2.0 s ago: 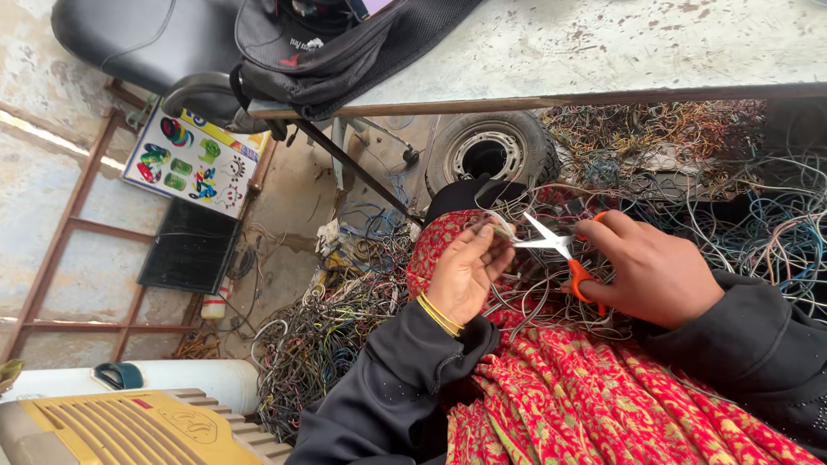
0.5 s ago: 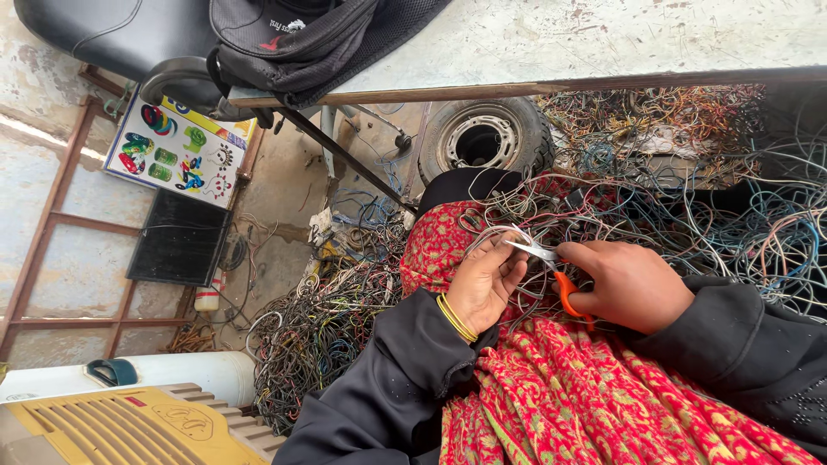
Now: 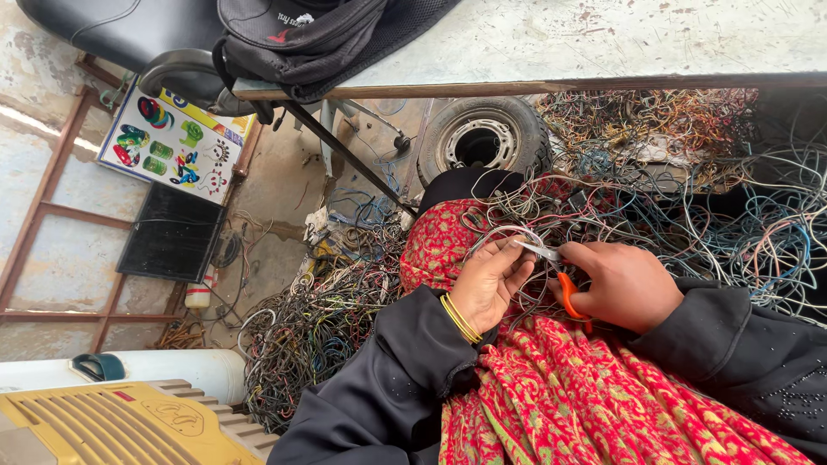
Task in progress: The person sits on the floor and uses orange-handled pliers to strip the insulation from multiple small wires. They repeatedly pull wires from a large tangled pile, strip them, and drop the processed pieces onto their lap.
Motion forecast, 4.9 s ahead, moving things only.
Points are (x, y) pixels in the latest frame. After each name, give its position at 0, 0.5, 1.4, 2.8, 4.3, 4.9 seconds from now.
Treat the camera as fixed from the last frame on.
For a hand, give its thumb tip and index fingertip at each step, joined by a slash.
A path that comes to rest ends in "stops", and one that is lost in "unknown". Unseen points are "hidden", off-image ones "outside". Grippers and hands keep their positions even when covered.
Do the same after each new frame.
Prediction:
orange-handled scissors: (558, 265) (560, 262) (555, 289) (569, 276) (556, 272) (649, 205)
tangle of grey and white wires: (543, 217) (543, 217) (543, 217) (532, 243) (538, 257) (566, 251)
left hand: (513, 244)/(522, 242) (497, 233)/(507, 225) (477, 230)/(496, 221) (543, 254)/(550, 236) (485, 227)/(495, 219) (560, 229)/(563, 200)
right hand: (555, 290)/(563, 257) (547, 292)/(571, 260) (556, 323)/(547, 272) (548, 316)/(548, 269) (540, 306)/(553, 301) (626, 212)/(606, 208)

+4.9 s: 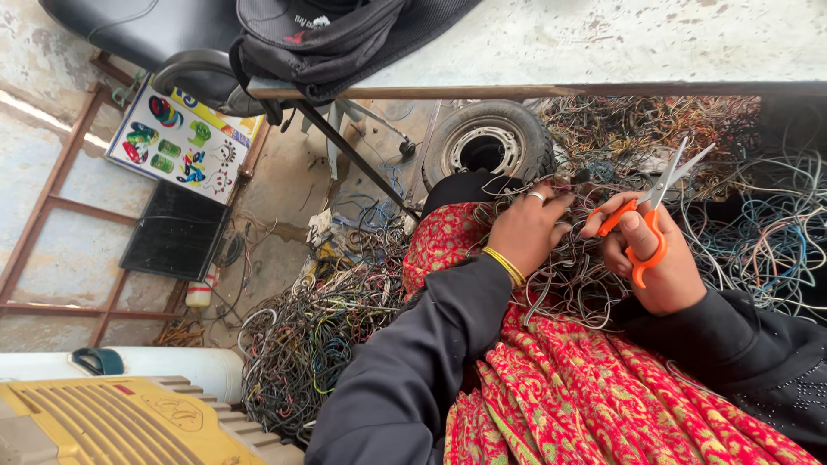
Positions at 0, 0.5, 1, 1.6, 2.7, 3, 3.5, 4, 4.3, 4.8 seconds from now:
orange-handled scissors: (651, 207) (583, 251) (568, 264) (568, 266) (572, 262) (569, 267) (565, 275) (562, 279) (560, 286) (565, 281)
tangle of grey and white wires: (569, 252) (549, 229) stops
short white wire strand with connector: hidden (581, 167) (592, 221) (590, 224) hidden hidden hidden hidden hidden hidden
left hand: (563, 230)/(566, 202) (525, 193)/(520, 189) (537, 238)/(537, 226) (540, 243)/(534, 236) (534, 251)/(528, 243) (514, 230)/(506, 222) (499, 221)/(516, 219) (511, 232)/(514, 221) (494, 210)/(498, 204) (536, 251)/(534, 239)
right hand: (629, 212)/(609, 209) (559, 285)/(566, 254) (541, 306)/(562, 246) (540, 302)/(569, 263) (552, 287)/(589, 273) (545, 311)/(569, 270) (543, 316)/(565, 282) (544, 324)/(557, 278) (550, 325)/(551, 306) (555, 320)/(549, 298)

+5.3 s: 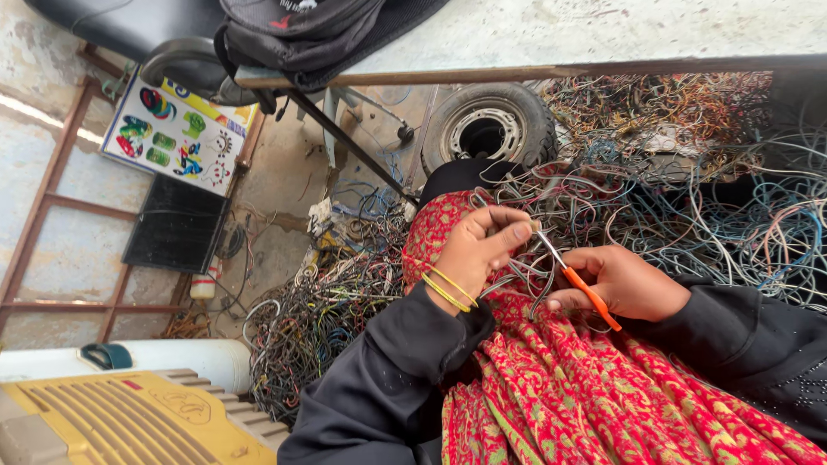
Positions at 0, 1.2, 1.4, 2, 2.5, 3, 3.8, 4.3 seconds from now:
white wire strand with connector: hidden (521, 222) (536, 220) (530, 218) (527, 216) (532, 233) (555, 242) hidden
left hand: (522, 229)/(526, 222) (505, 228)/(499, 229) (494, 214)/(495, 232) (490, 212)/(498, 211) (481, 202)/(499, 210) (496, 211)/(517, 219) (527, 233)/(530, 240) (493, 213)/(507, 213)
right hand: (553, 302)/(571, 302) (549, 301)/(569, 287) (543, 306)/(571, 283) (540, 319)/(559, 283) (539, 309)/(570, 264) (543, 299)/(575, 257) (546, 294)/(568, 251) (538, 322)/(554, 283)

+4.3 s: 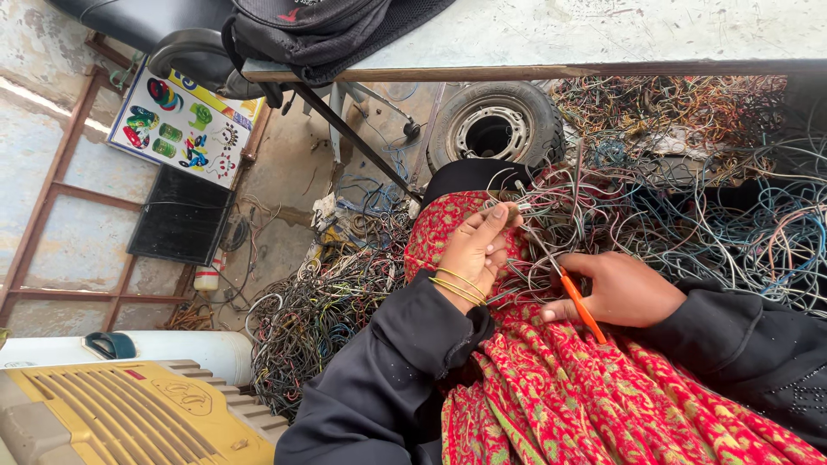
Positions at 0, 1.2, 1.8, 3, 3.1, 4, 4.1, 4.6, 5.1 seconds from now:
left hand: (499, 208)/(514, 209) (536, 236)/(547, 230) (533, 236)/(541, 229) (494, 209)/(484, 197) (492, 205)/(488, 195) (542, 237)/(536, 222) (542, 238)/(525, 222) (534, 244)/(535, 226) (536, 251)/(541, 234)
right hand: (543, 319)/(560, 280) (551, 302)/(546, 284) (543, 301)/(563, 295) (546, 303)/(562, 294) (542, 311)/(561, 289) (552, 308)/(569, 283) (549, 300)/(570, 280) (549, 315)/(569, 284) (550, 322)/(569, 284)

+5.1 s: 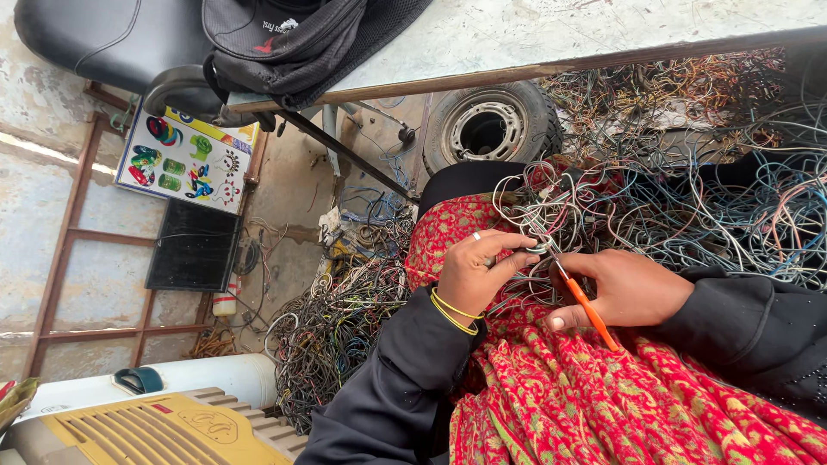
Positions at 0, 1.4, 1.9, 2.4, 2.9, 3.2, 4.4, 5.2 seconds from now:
white wire strand with blue connector: hidden hidden hidden hidden hidden hidden (493, 217) (527, 226)
left hand: (527, 258)/(530, 240) (480, 219)/(487, 217) (511, 239)/(515, 244) (491, 239)/(498, 246) (419, 200)/(430, 196) (498, 191)/(497, 180) (468, 225)/(463, 215) (492, 235)/(495, 231)
right hand: (550, 328)/(567, 285) (541, 316)/(565, 272) (549, 325)/(552, 291) (539, 309)/(565, 299) (551, 332)/(575, 303) (563, 330)/(570, 289) (557, 340)/(569, 290) (554, 337)/(547, 292)

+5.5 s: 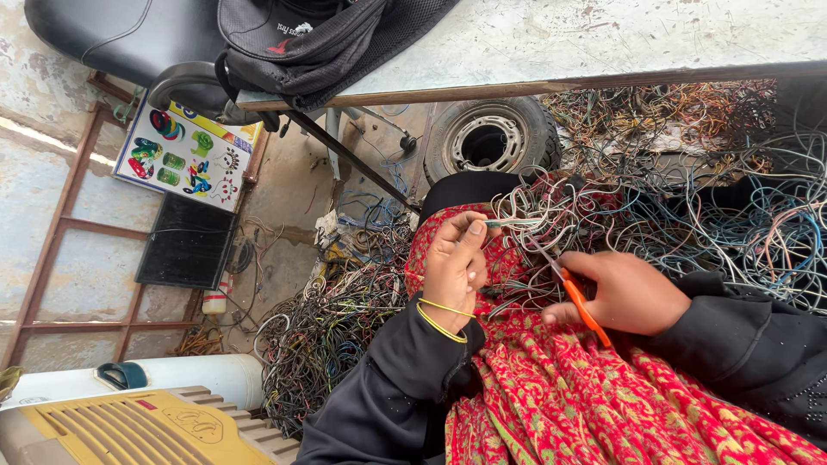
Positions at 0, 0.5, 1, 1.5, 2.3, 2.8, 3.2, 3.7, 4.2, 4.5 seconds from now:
orange-handled scissors: (563, 275) (569, 269) (566, 268) (572, 270) (571, 267) (572, 247) (573, 249) (575, 255) (571, 246) (583, 232)
white wire strand with blue connector: (514, 223) (510, 222) (529, 243) (554, 255) (551, 246) (516, 245) (565, 272) (585, 275) hidden hidden
left hand: (476, 225)/(482, 221) (474, 228)/(476, 217) (490, 231)/(502, 225) (520, 245)/(533, 242) (516, 240)/(527, 237) (487, 226)/(498, 220) (523, 246)/(528, 240) (525, 250)/(526, 247) (442, 216)/(450, 218) (470, 210)/(481, 209)
right hand: (544, 327)/(560, 276) (544, 315)/(572, 272) (548, 310)/(566, 250) (550, 312)/(577, 247) (550, 292)/(590, 272) (558, 277)/(580, 234) (554, 279)/(581, 227) (556, 277)/(581, 241) (581, 266)/(581, 220) (582, 255)/(592, 203)

